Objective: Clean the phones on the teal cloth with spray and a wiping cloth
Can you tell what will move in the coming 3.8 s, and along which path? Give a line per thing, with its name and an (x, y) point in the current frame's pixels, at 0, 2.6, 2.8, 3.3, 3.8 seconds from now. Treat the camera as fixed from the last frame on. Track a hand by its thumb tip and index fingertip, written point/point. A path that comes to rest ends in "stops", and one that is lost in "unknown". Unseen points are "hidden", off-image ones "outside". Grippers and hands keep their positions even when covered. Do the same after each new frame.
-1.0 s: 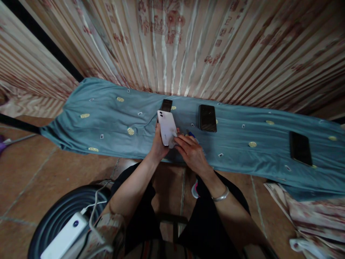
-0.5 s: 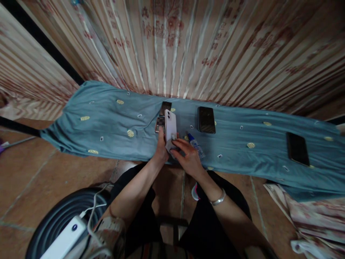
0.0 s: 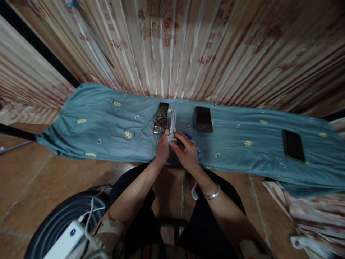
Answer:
white smartphone: (172, 126) (181, 143) (182, 143) (176, 138) (178, 140)
small white wiping cloth: (172, 137) (188, 124) (188, 125) (179, 134) (180, 131)
left hand: (169, 129)/(176, 131) (179, 133)/(187, 142) (179, 134)/(187, 143) (172, 132)/(179, 129) (177, 134)/(182, 135)
right hand: (170, 143)/(170, 134) (187, 134)/(186, 122) (189, 133)/(186, 123) (180, 139)/(174, 130) (182, 138)/(177, 126)

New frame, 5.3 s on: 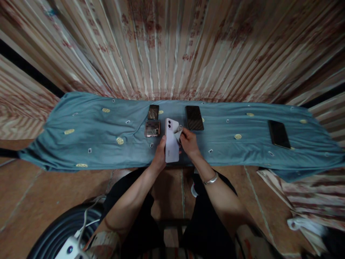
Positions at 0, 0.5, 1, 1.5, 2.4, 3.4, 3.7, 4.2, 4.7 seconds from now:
white smartphone: (172, 141) (169, 139) (168, 140) (165, 139) (160, 137) (170, 146) (171, 139) (172, 139) (171, 143)
small white wiping cloth: (178, 134) (174, 136) (173, 137) (171, 145) (165, 150) (171, 133) (173, 134) (177, 152) (183, 149)
left hand: (166, 133)/(175, 136) (163, 132)/(170, 132) (162, 131)/(167, 129) unknown
right hand: (180, 134)/(173, 133) (176, 137)/(170, 135) (175, 138)/(169, 135) (173, 145)/(168, 146) (169, 156)/(160, 149) (172, 143)/(168, 134) (172, 139)/(167, 134) (173, 139)/(173, 144) (178, 135)/(179, 142)

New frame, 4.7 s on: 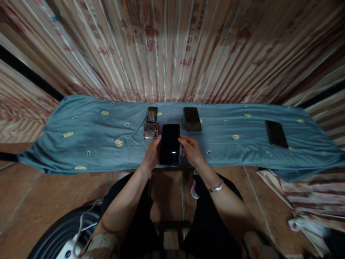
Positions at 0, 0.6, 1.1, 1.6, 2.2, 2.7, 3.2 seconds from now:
small white wiping cloth: (182, 150) (184, 135) (173, 136) (172, 137) (170, 139) (169, 143) (162, 142)
left hand: (164, 135)/(167, 134) (160, 135)/(165, 134) (160, 135)/(169, 132) (159, 134)/(168, 130) (156, 133)/(167, 130) unknown
right hand: (176, 137)/(177, 143) (188, 127)/(185, 124) (175, 131)/(169, 128) (174, 134)/(169, 132) (171, 134)/(167, 134) (177, 143)/(171, 145) (171, 152)/(159, 146)

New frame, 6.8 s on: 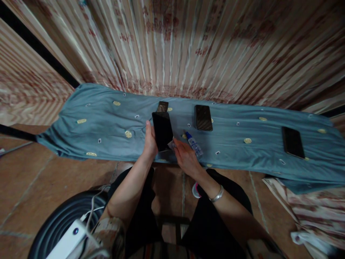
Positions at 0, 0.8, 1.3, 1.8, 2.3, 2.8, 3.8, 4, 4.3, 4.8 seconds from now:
white smartphone: (163, 132) (162, 131) (165, 132) (166, 132) (172, 134) (176, 141) (183, 153) (183, 154) (183, 153) (183, 150)
small white wiping cloth: (171, 145) (174, 138) (163, 143) (164, 142) (168, 137) (171, 135) (179, 130) (179, 130) (180, 130) (186, 131)
left hand: (148, 119)/(162, 115) (148, 121)/(164, 116) (153, 123)/(168, 117) (155, 123)/(167, 119) (160, 126)/(172, 130) (167, 130)/(176, 131) (179, 136)/(186, 136) (180, 136)/(186, 138) (180, 137)/(186, 140) (180, 136)/(186, 140)
right hand: (175, 148)/(169, 138) (175, 148)/(169, 141) (166, 152)/(160, 146) (167, 150)/(160, 145) (171, 145)/(164, 140) (174, 142)/(167, 136) (181, 134)/(176, 129) (181, 134)/(177, 129) (182, 133)/(178, 128) (187, 130)/(183, 126)

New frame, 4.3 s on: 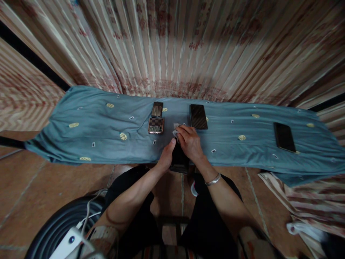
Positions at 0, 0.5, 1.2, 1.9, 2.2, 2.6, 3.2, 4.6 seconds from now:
white smartphone: (180, 153) (179, 150) (171, 144) (162, 138) (162, 137) (165, 141) (167, 142) (171, 142)
small white wiping cloth: (176, 130) (181, 131) (181, 129) (166, 143) (165, 141) (170, 133) (170, 129) (166, 128)
right hand: (177, 133)/(173, 128) (182, 130)/(179, 126) (184, 132)/(179, 125) (171, 151)/(162, 144) (170, 150)/(161, 141) (175, 142)/(167, 132) (175, 135)/(167, 126) (175, 140)/(163, 129)

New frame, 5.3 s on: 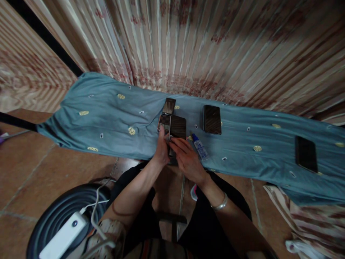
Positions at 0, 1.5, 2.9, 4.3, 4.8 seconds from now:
white smartphone: (177, 135) (177, 133) (183, 151) (179, 144) (177, 140)
small white wiping cloth: (168, 138) (169, 141) (184, 131) (185, 133) (181, 136)
left hand: (162, 127)/(182, 125) (161, 126)/(180, 125) (179, 130)/(190, 132) (171, 127)/(186, 130) (167, 127)/(184, 127)
right hand: (177, 153)/(164, 141) (176, 152)/(166, 143) (189, 139)/(182, 128) (187, 141)/(182, 129) (183, 145)/(178, 133)

